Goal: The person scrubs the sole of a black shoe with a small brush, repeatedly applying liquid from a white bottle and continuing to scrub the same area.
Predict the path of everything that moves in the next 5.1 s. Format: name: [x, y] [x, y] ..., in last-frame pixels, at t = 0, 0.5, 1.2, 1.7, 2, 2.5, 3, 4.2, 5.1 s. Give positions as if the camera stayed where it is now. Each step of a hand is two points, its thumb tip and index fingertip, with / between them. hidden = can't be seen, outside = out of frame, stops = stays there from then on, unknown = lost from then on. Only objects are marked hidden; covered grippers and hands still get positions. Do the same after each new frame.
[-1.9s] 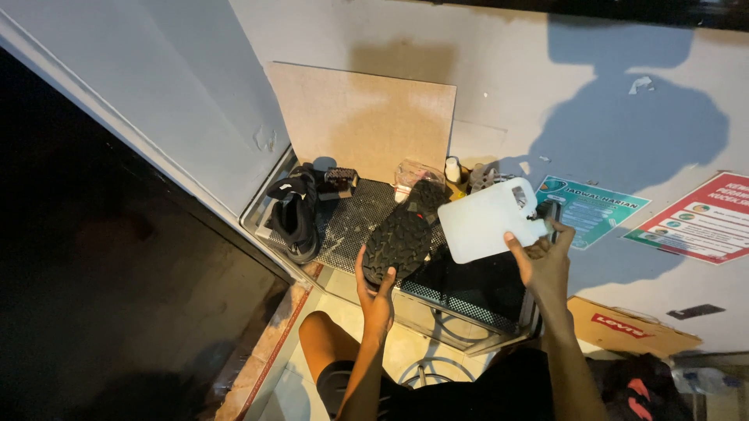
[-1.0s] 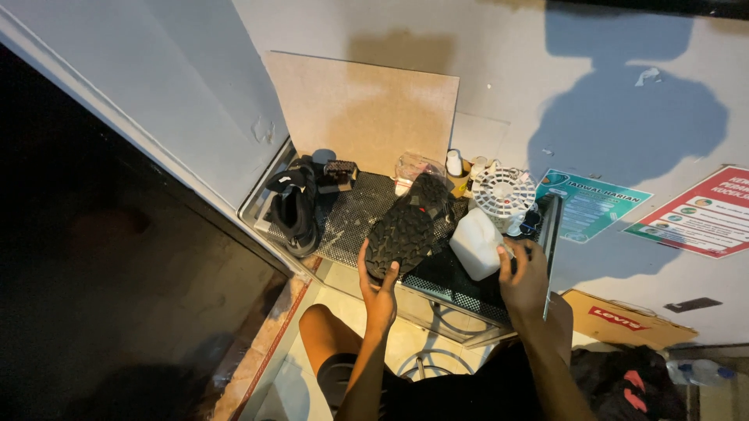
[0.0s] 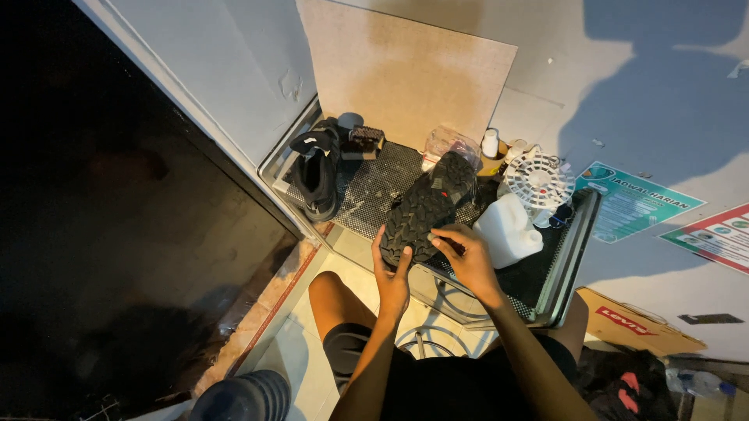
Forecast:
small round-tipped applicator brush: [435, 237] [425, 237] [428, 220] [449, 207] [443, 198] [433, 195] [432, 197] [442, 202] [446, 194]
left hand: [403, 246]/[376, 226] [400, 244]/[374, 225] [409, 212]/[380, 185] [419, 186]/[409, 160] [397, 185]/[411, 170] [403, 181]/[418, 167] [406, 183]/[421, 170] [414, 189]/[425, 175] [418, 190]/[427, 177]
right hand: [436, 234]/[431, 229] [429, 239]/[426, 234] [431, 224]/[430, 217] [451, 212]/[449, 204] [449, 202]/[450, 199] [445, 201]/[441, 200] [444, 203]/[437, 200] [452, 210]/[448, 207] [457, 204]/[450, 198]

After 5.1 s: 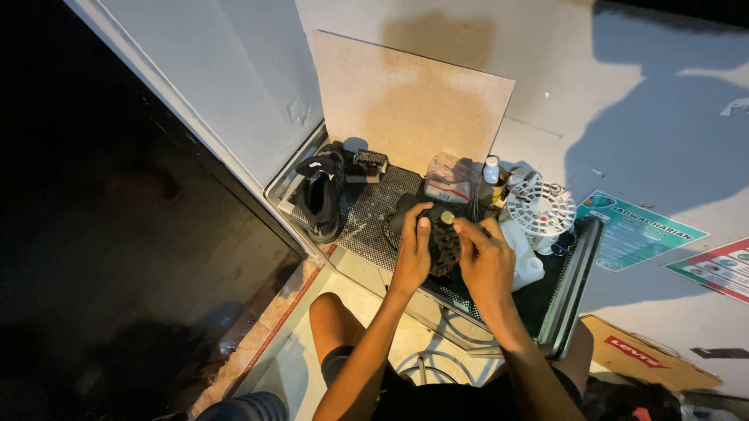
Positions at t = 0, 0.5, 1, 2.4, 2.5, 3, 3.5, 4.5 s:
small round-tipped applicator brush: [449, 219] [448, 224] [445, 234] [439, 239] [444, 238] [445, 237] [446, 237] [458, 232]
right hand: [460, 229]/[453, 223] [458, 234]/[452, 231] [457, 244]/[449, 239] [448, 249]/[443, 245] [455, 250]/[449, 245] [458, 245]/[450, 245] [455, 247]/[448, 243] [470, 247]/[464, 239]

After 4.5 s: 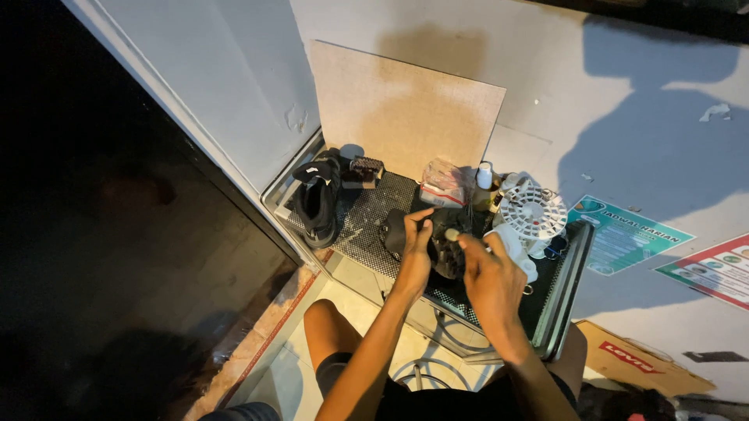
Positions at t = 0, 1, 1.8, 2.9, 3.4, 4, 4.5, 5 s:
left hand: [427, 220]/[433, 212] [429, 224]/[434, 214] [435, 238]/[438, 214] [425, 228]/[434, 215] stops
right hand: [466, 251]/[460, 244] [466, 249]/[455, 241] [462, 242]/[450, 237] [465, 235]/[459, 230] [462, 235]/[458, 229] [459, 244]/[455, 238] [461, 237]/[453, 238] [461, 244]/[457, 239]

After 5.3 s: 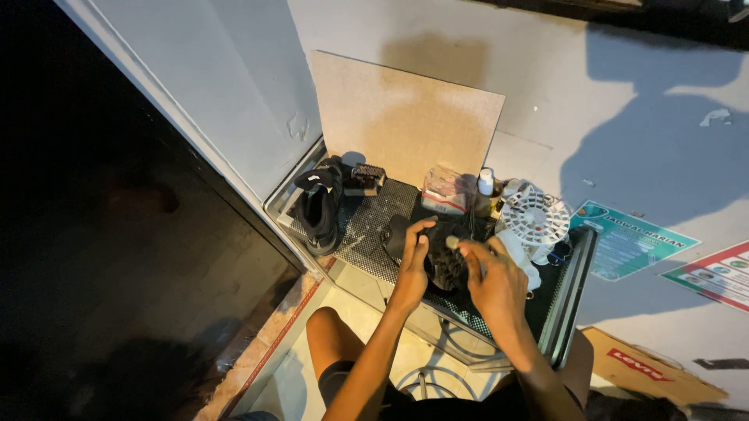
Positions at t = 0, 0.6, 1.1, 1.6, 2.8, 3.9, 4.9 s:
black shoe: [444, 255] [442, 253] [445, 253] [444, 252] [447, 250] [450, 241] [451, 242]
small round-tipped applicator brush: [454, 243] [452, 245] [452, 246] [442, 252] [446, 250] [449, 261] [453, 252]
left hand: [423, 232]/[435, 222] [421, 230]/[433, 219] [428, 231]/[438, 216] [425, 233]/[435, 217] [435, 229]/[444, 215] [437, 220]/[443, 211] [433, 221]/[440, 210]
right hand: [465, 252]/[460, 249] [461, 257]/[456, 252] [462, 256]/[459, 250] [456, 263]/[448, 258] [460, 258]/[451, 255] [465, 272]/[454, 263] [473, 269]/[459, 253]

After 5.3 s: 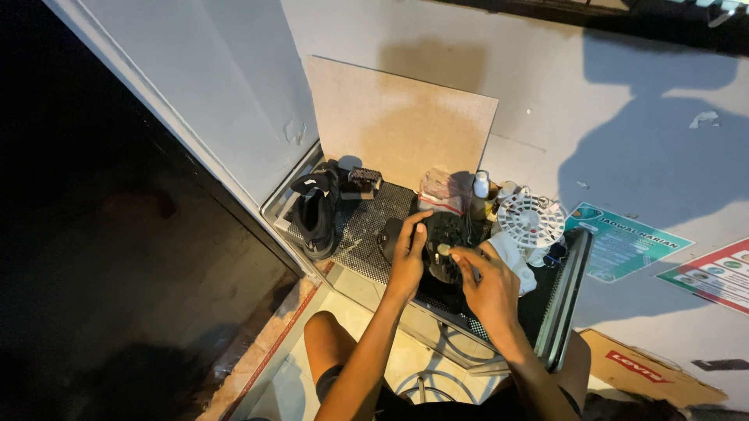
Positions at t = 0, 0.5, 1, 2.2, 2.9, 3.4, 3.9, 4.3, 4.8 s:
right hand: [458, 257]/[449, 256] [459, 264]/[451, 262] [460, 265]/[450, 263] [449, 265]/[441, 260] [457, 262]/[444, 257] [457, 259]/[449, 252] [449, 266]/[443, 260] [449, 265]/[441, 260] [458, 278]/[447, 257]

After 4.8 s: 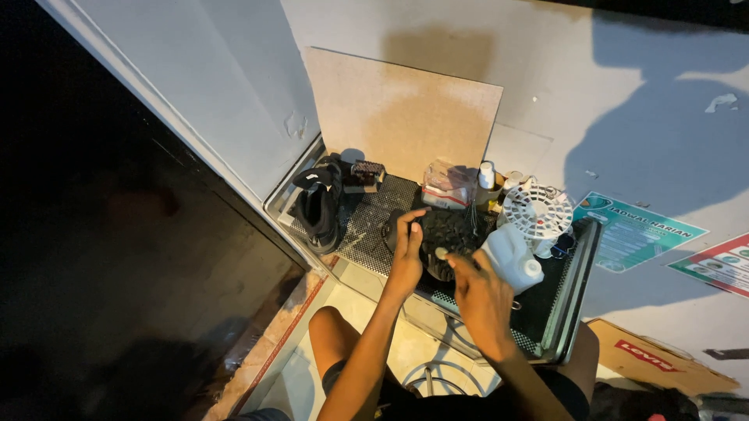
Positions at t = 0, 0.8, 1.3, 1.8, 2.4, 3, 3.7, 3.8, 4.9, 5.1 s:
small round-tipped applicator brush: [444, 254] [437, 246] [446, 240] [447, 239] [450, 236] [451, 236] [451, 239] [445, 238] stops
left hand: [413, 225]/[424, 215] [417, 224]/[427, 215] [418, 223]/[428, 216] [417, 224]/[427, 216] [419, 224]/[428, 216] [424, 225]/[431, 216] [422, 221]/[429, 214] [421, 221]/[428, 212] [421, 217]/[429, 200] [416, 218]/[424, 203]
right hand: [460, 276]/[448, 255] [450, 257]/[440, 253] [461, 249]/[451, 246] [462, 248]/[453, 244] [463, 241]/[456, 240] [460, 235]/[460, 240] [459, 242]/[461, 246] [454, 240]/[454, 245] [468, 257]/[462, 250] [470, 260]/[462, 250]

